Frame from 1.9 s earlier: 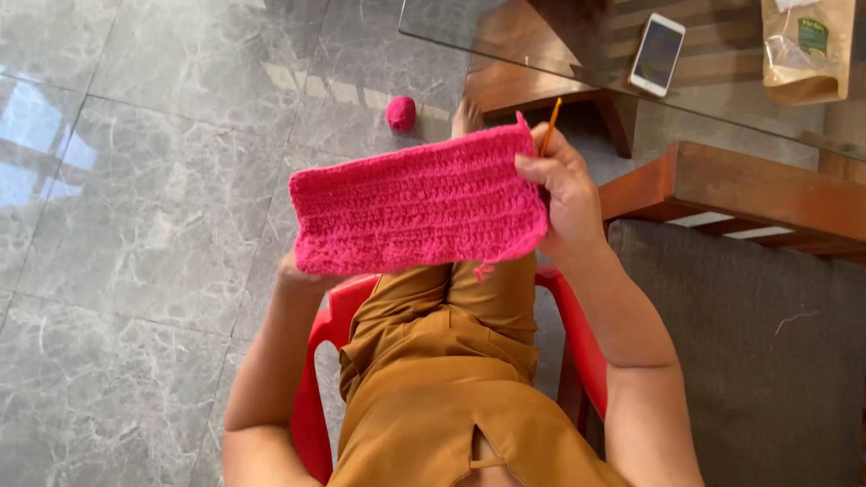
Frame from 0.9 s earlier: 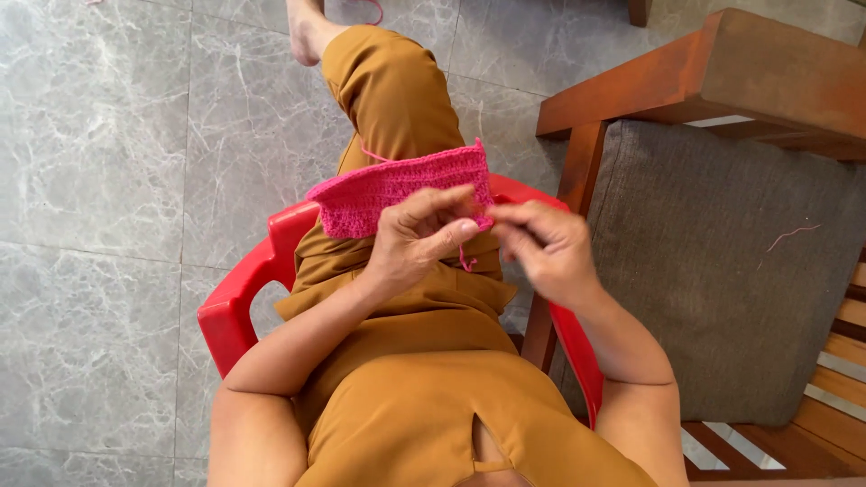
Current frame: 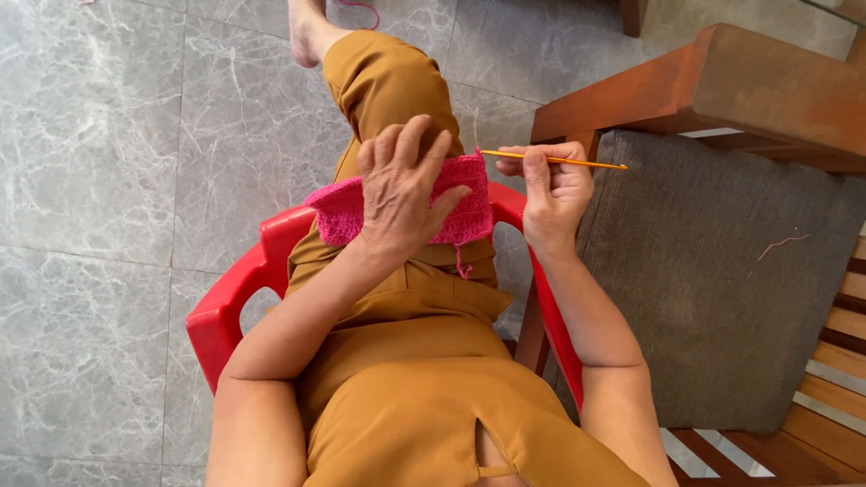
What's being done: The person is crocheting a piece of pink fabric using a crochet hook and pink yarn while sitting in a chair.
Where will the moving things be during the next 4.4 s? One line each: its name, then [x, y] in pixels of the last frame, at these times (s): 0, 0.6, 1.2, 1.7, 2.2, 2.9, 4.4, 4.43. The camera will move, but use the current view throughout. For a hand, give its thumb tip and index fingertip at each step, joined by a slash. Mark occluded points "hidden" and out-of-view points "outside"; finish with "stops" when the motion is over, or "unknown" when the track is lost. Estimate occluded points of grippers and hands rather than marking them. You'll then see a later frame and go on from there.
pink crocheted fabric: [399, 200] [402, 196] [402, 196] [406, 198] [397, 228] [384, 245] [468, 288] [472, 284]
orange crochet hook: [552, 160] [522, 212] [496, 226] [565, 177] [553, 186] [528, 235] [592, 276] [594, 275]
left hand: [467, 190]/[446, 137] [456, 224]/[460, 212] [437, 229]/[441, 224] [457, 190]/[439, 140] [457, 212]/[469, 203] [446, 239]/[461, 231] [430, 222]/[438, 223] [411, 219]/[413, 220]
right hand: [532, 149]/[525, 154] [509, 209]/[503, 213] [528, 217]/[510, 219] [550, 167]/[542, 170] [549, 182]/[534, 183] [504, 238]/[493, 233] [559, 284]/[561, 271] [563, 279]/[564, 266]

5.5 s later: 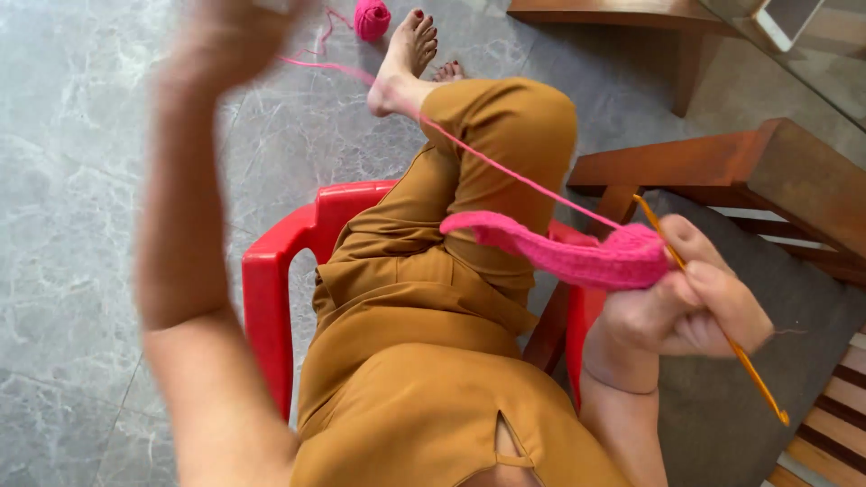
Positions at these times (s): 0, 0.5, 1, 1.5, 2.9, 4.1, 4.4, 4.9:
pink crocheted fabric: [568, 257] [726, 245] [729, 328] [658, 271] [618, 174] [522, 238] [528, 231] [535, 235]
orange crochet hook: [710, 308] [819, 336] outside [844, 279] [740, 127] [618, 209] [631, 224] [611, 224]
left hand: [304, 23]/[293, 24] [414, 241]/[414, 242] [482, 255]/[469, 260] [515, 187]/[527, 181] [462, 211]/[461, 218] [581, 233]/[557, 127] [509, 161]/[475, 141] [570, 236]/[556, 117]
right hand: [710, 290]/[716, 292] outside [855, 386]/outside [796, 246]/[796, 233] [714, 111]/[706, 107] [609, 205]/[603, 198] [620, 211]/[620, 203] [603, 223]/[604, 212]

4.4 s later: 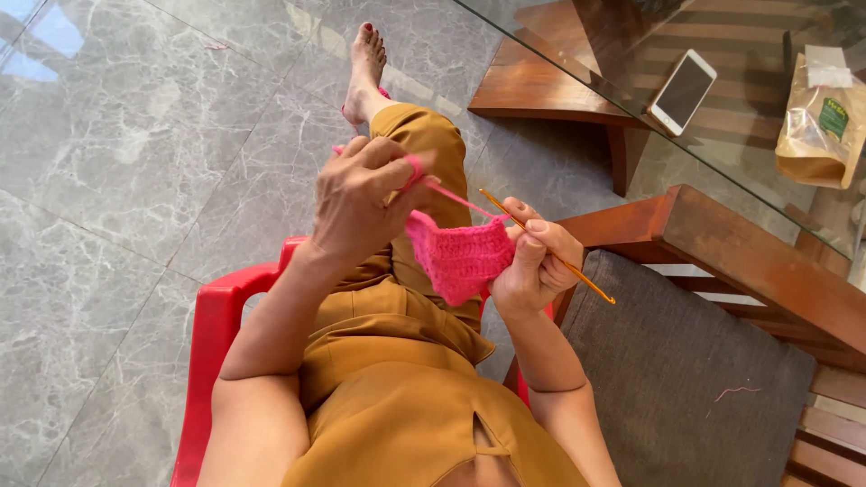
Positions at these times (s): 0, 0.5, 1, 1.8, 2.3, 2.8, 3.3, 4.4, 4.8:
pink crocheted fabric: [463, 254] [465, 253] [431, 262] [443, 283] [458, 288] [423, 291] [440, 279] stops
orange crochet hook: [547, 246] [530, 246] [523, 243] [531, 264] [518, 272] [570, 264] [531, 237] [538, 230] [513, 264]
left hand: [440, 188]/[411, 171] [493, 252]/[472, 151] [471, 251]/[462, 151] [487, 263]/[471, 150] [490, 257]/[485, 172] [467, 262]/[488, 191] [476, 258]/[483, 198] [481, 244]/[450, 145] [473, 239]/[448, 149]
right hand: [536, 234]/[537, 230] [523, 244]/[524, 237] [507, 240]/[502, 233] [513, 268]/[510, 261] [495, 260]/[493, 265] [559, 269]/[550, 259] [536, 238]/[522, 231] [533, 231]/[527, 219] [489, 253]/[483, 241]

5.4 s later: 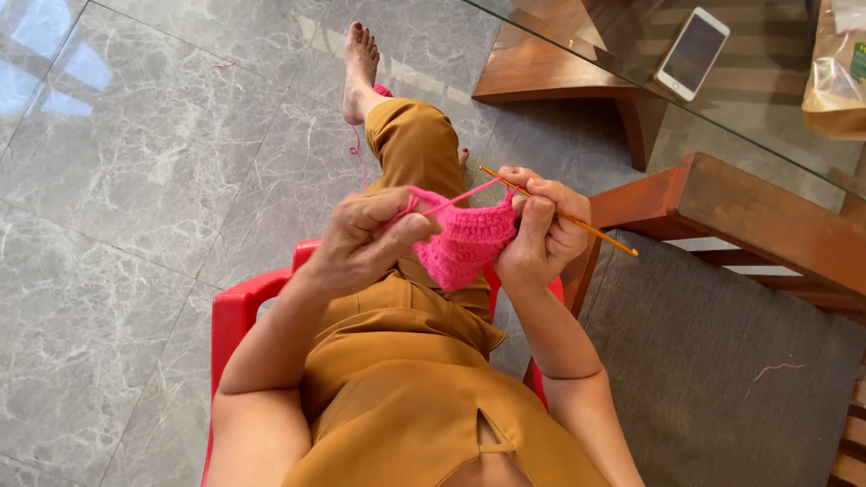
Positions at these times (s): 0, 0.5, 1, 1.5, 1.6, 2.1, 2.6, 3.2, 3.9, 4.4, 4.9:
pink crocheted fabric: [463, 241] [448, 225] [468, 230] [465, 254] [466, 258] [441, 256] [421, 267] [438, 236] [444, 229] [437, 234] [437, 231]
orange crochet hook: [558, 211] [481, 219] [501, 215] [489, 234] [500, 233] [566, 229] [563, 223] [531, 177] [543, 181] [543, 183] [556, 184]
left hand: [423, 218]/[422, 231] [404, 224]/[370, 133] [467, 198]/[385, 106] [472, 207]/[422, 106] [474, 211]/[438, 106] [478, 230]/[433, 109] [463, 239]/[449, 121] [478, 227]/[437, 102] [481, 225]/[444, 113] [467, 214]/[434, 109] [468, 212]/[441, 116]
right hand: [549, 198]/[538, 191] [448, 205]/[444, 191] [480, 202]/[487, 185] [471, 217]/[479, 219] [491, 231]/[477, 220] [543, 223]/[532, 215] [550, 224]/[536, 221] [543, 171]/[524, 171] [550, 181]/[535, 172] [546, 180]/[531, 173] [556, 178]/[542, 173]

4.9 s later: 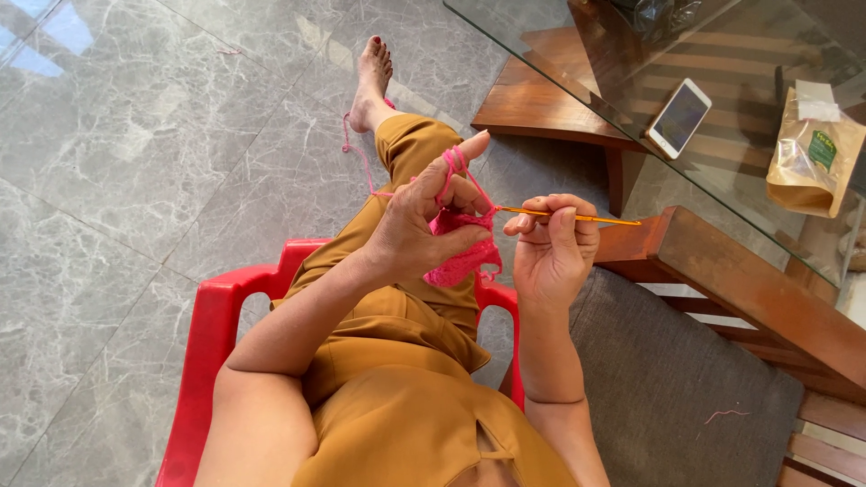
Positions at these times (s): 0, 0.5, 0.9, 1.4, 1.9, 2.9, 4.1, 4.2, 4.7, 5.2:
pink crocheted fabric: [457, 246] [455, 245] [458, 242] [461, 239] [462, 232] [452, 231] [459, 258] [460, 262] [430, 265] [433, 270]
orange crochet hook: [568, 216] [577, 228] [574, 249] [545, 267] [524, 265] [529, 237] [522, 227] [522, 232] [508, 228] [507, 240]
left hand: [488, 232]/[479, 138] [484, 230]/[478, 138] [487, 231]/[489, 146] [486, 227]/[485, 141] [497, 225]/[489, 137] [500, 230]/[449, 149] [476, 274]/[423, 143] [468, 272]/[417, 154] [428, 225]/[421, 148] [463, 265]/[441, 153]
right hand: [569, 212]/[556, 205] [570, 222]/[555, 217] [545, 237]/[540, 228] [515, 241]/[517, 233] [499, 235]/[499, 228] [514, 224]/[516, 214] [520, 222]/[518, 211] [516, 226]/[512, 215] [508, 227]/[498, 218] [502, 237]/[498, 228]

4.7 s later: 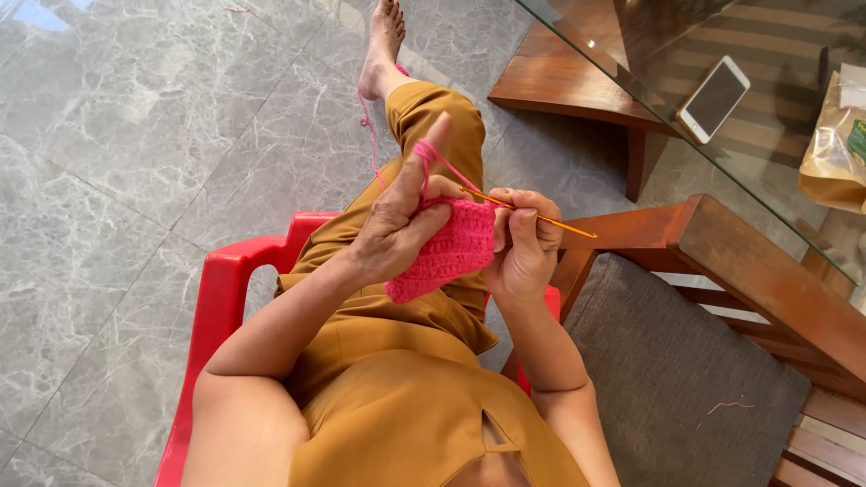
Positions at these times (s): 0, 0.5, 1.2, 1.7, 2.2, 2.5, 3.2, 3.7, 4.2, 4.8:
pink crocheted fabric: [447, 249] [449, 254] [443, 249] [440, 248] [445, 263] [432, 260] [429, 267] [444, 250] [442, 254] [457, 269]
orange crochet hook: [529, 212] [529, 226] [533, 227] [536, 245] [494, 264] [547, 249] [565, 252] [519, 226] [533, 240] [550, 217]
left hand: [447, 207]/[445, 123] [481, 251]/[466, 130] [480, 233]/[475, 143] [479, 227]/[440, 120] [486, 230]/[447, 124] [472, 248]/[444, 131] [468, 251]/[472, 151] [487, 243]/[465, 149] [482, 231]/[461, 139] [496, 249]/[498, 175]
right hand: [530, 212]/[520, 201] [523, 223]/[519, 212] [525, 227]/[519, 214] [512, 234]/[508, 222] [476, 258]/[472, 252] [536, 247]/[527, 235] [558, 253]/[541, 244] [515, 227]/[501, 219] [514, 237]/[506, 222] [561, 220]/[543, 210]

